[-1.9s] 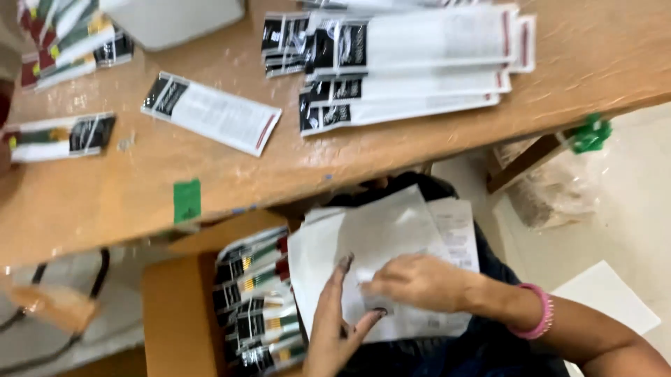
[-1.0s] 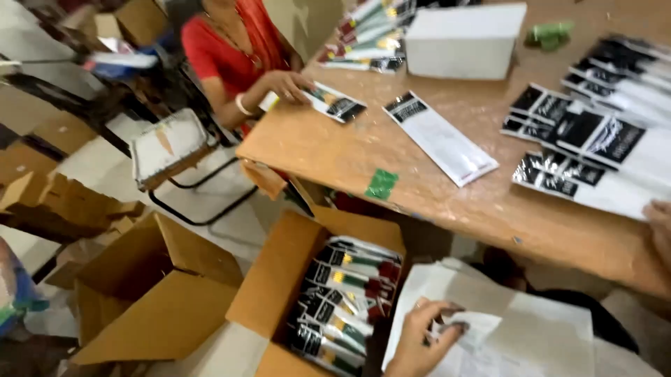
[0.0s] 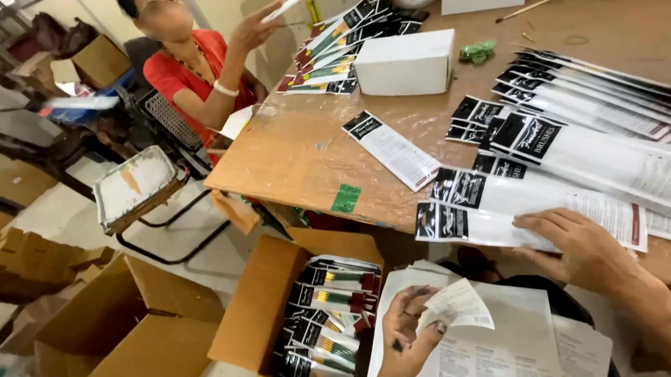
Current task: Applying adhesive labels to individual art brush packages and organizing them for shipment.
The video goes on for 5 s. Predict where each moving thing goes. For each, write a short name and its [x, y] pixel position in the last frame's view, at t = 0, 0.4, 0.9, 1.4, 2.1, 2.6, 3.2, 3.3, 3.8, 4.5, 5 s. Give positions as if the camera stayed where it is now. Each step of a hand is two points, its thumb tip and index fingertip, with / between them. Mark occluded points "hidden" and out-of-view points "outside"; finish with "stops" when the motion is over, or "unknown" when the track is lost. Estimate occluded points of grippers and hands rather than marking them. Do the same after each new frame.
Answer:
white printed adhesive label: [459, 306] [453, 311] [427, 287] [433, 278] [439, 273] [460, 287] [467, 306] [466, 308] [504, 303] [508, 215] [509, 215]
black and white brush package: [519, 229] [525, 194] [532, 226] [525, 215] stops
pile of black and white brush packages: [582, 168] [587, 155] [598, 163] stops
left hand: [439, 320]/[427, 289] [434, 323]/[419, 291] [419, 319]/[387, 276] [425, 313]/[390, 267] [431, 320]/[395, 272] [447, 341]/[423, 283] [446, 327]/[428, 289] [443, 316]/[427, 292] [451, 300]/[452, 289] [473, 205]/[457, 173] [477, 208]/[462, 178]
right hand: [519, 255]/[517, 225] [521, 211]/[522, 176] [538, 248]/[529, 213] [519, 232]/[522, 208] [510, 304]/[491, 274] [493, 309]/[488, 290] [516, 312]/[517, 305] [516, 313]/[517, 306] [546, 315]/[548, 307] [546, 230]/[548, 228] [547, 231]/[551, 231]

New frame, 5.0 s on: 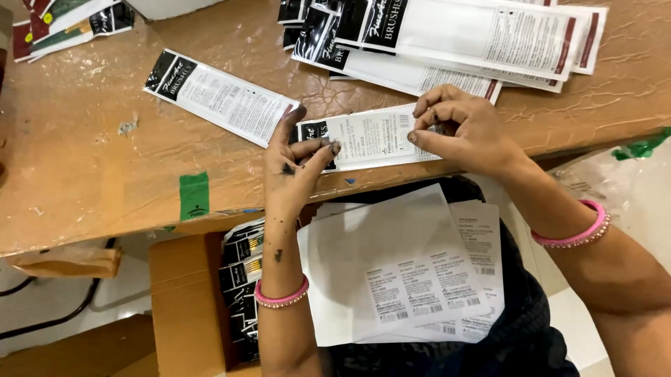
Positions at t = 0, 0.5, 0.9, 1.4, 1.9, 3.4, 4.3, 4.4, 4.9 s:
white printed adhesive label: [372, 138] [374, 136] [374, 135] [372, 135] [372, 136] [389, 143] [370, 152] stops
black and white brush package: [383, 137] [383, 135] [383, 134] [386, 133] [385, 135] [400, 142] [391, 144] [388, 141] [388, 139]
white label backing sheet: [386, 267] [386, 267] [386, 267] [386, 267] [386, 267] [386, 267] [427, 287] [433, 288] [428, 273]
left hand: [334, 148]/[303, 110] [335, 147]/[304, 110] [337, 148]/[306, 110] [337, 147]/[305, 110] [339, 146]/[307, 110] [402, 178]/[369, 138] [429, 250]/[401, 218] [441, 251]/[413, 217] [440, 250]/[408, 209]
right hand: [416, 142]/[420, 137] [417, 139]/[422, 135] [418, 139]/[422, 135] [419, 138]/[421, 134] [417, 138]/[420, 134] [416, 168]/[406, 123] [397, 199]/[386, 131] stops

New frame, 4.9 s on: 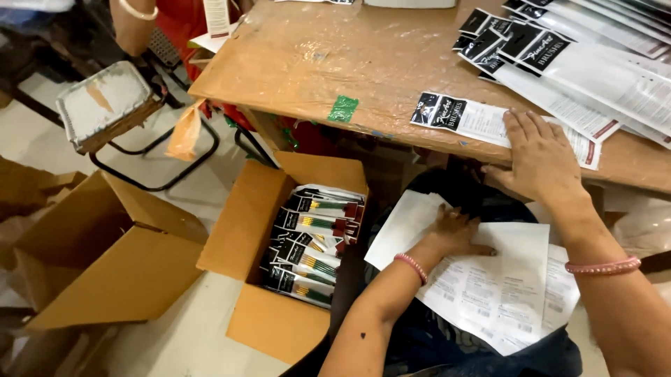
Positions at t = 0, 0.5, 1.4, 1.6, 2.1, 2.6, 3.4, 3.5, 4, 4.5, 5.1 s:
white printed adhesive label: [491, 124] [491, 124] [450, 119] [394, 98] [400, 98] [390, 84] [403, 41] stops
black and white brush package: [503, 128] [500, 125] [449, 126] [395, 103] [405, 99] [393, 81] [406, 29] stops
black and white brush package: hidden hidden hidden hidden hidden hidden [560, 105] [575, 114] [541, 117] stops
white label backing sheet: [472, 270] [473, 277] [475, 271] [487, 277] [485, 270] [468, 255] [466, 257] [469, 263] [461, 255] [476, 276] [486, 256]
stack of white label sheets: [559, 293] [559, 293] [559, 293] [559, 293] [559, 293] [559, 293] [559, 293] [559, 293] [559, 293] [473, 282] [508, 310]
pile of black and white brush packages: [587, 75] [587, 75] [587, 75] [587, 75] [607, 81] [564, 57] [578, 66] [596, 74] [555, 83] stops
left hand: [493, 255]/[476, 216] [490, 248]/[464, 224] [488, 241]/[474, 219] [493, 235]/[482, 215] [490, 230]/[477, 215] [485, 231]/[467, 220] [482, 230]/[465, 220] [487, 232]/[472, 221] [474, 201]/[488, 192] [410, 220]/[399, 208] [409, 227]/[402, 210]
right hand: [487, 172]/[511, 111] [484, 170]/[507, 112] [487, 130]/[479, 97] [413, 131]/[430, 69] [544, 118]/[549, 62] [421, 131]/[414, 99] [532, 115]/[560, 65] [506, 124]/[525, 80] [452, 219]/[453, 179] [541, 270]/[569, 248] [548, 225]/[552, 213]

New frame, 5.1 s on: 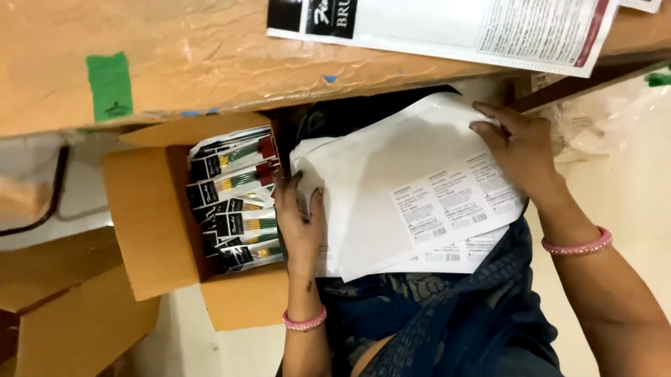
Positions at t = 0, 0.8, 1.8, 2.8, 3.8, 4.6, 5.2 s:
black and white brush package: [440, 23] [440, 23] [440, 23] [440, 23] outside [485, 15] [485, 15]
white printed adhesive label: [419, 213] [387, 231] [387, 238] [445, 224] [390, 185] [345, 168] [317, 182]
white label backing sheet: [414, 186] [371, 209] [351, 203] [395, 209] [395, 209] [423, 191] [430, 185]
stack of white label sheets: [446, 254] [468, 300] stops
left hand: [315, 193]/[298, 174] [386, 153]/[375, 130] [400, 162]/[407, 149] [414, 215]/[411, 206] [365, 205]/[364, 194] [321, 192]/[316, 184] [300, 205]/[296, 200]
right hand: [474, 127]/[477, 109] [451, 197]/[437, 178] [443, 180]/[446, 172] [507, 172]/[527, 134] [514, 44]/[517, 6] [477, 205]/[526, 149] [498, 158]/[500, 134]

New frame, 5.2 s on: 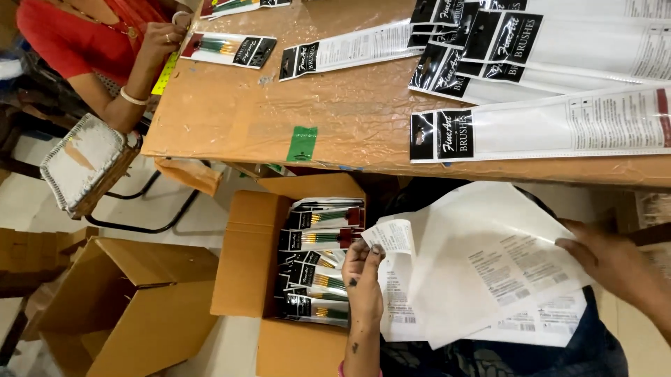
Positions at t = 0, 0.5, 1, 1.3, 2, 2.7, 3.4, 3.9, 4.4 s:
white printed adhesive label: [390, 237] [397, 229] [373, 242] [363, 247] [392, 243] [480, 229] [513, 138] [517, 142] [521, 138]
white label backing sheet: [493, 264] [494, 271] [497, 285] [489, 285] [480, 295] [493, 284] stops
stack of white label sheets: [529, 319] [529, 319] [529, 319] [466, 304] [393, 321] hidden hidden hidden hidden
left hand: [377, 250]/[375, 245] [376, 244]/[374, 238] [354, 257]/[351, 248] [350, 261]/[348, 252] [373, 257]/[371, 248] [440, 243]/[435, 231] [464, 147]/[460, 144] [466, 153]/[437, 95] [472, 148]/[431, 87]
right hand: [566, 249]/[568, 228] [566, 275]/[602, 222] [444, 242]/[454, 229] [448, 236]/[452, 213] [443, 258]/[441, 216] [528, 230]/[537, 224] [562, 141]/[565, 132] [570, 151]/[584, 124] [572, 146]/[589, 144]

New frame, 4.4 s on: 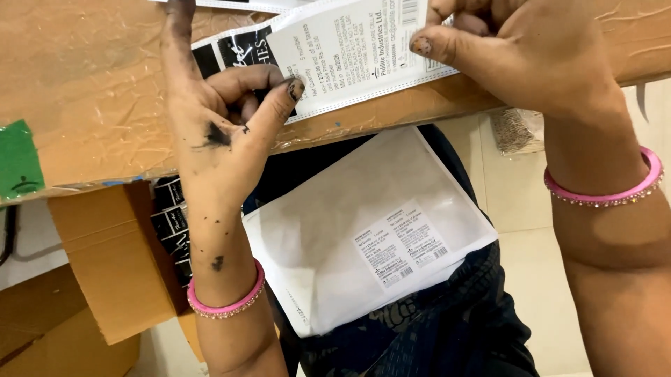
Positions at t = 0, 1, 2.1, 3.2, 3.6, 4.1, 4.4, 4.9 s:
black and white brush package: [362, 47] [390, 48] [400, 52] [401, 80] [403, 90] [386, 105] [389, 103] [393, 100]
white printed adhesive label: [348, 50] [339, 51] [345, 53] [407, 51] [405, 60] [410, 65] [407, 52] [399, 87]
white label backing sheet: [367, 230] [367, 230] [367, 230] [367, 230] [367, 230] [367, 230] [397, 246] [383, 243]
left hand: [287, 86]/outside [290, 94]/[205, 10] [312, 87]/[238, 9] [370, 68]/[286, 18] [340, 93]/[308, 42] [406, 152]/[339, 94] [381, 224]/[350, 193] [374, 215]/[349, 186]
right hand: [418, 42]/[439, 33] [429, 44]/[453, 29] [425, 52]/[451, 40] [437, 39]/[444, 16] [454, 41]/[460, 8] unknown

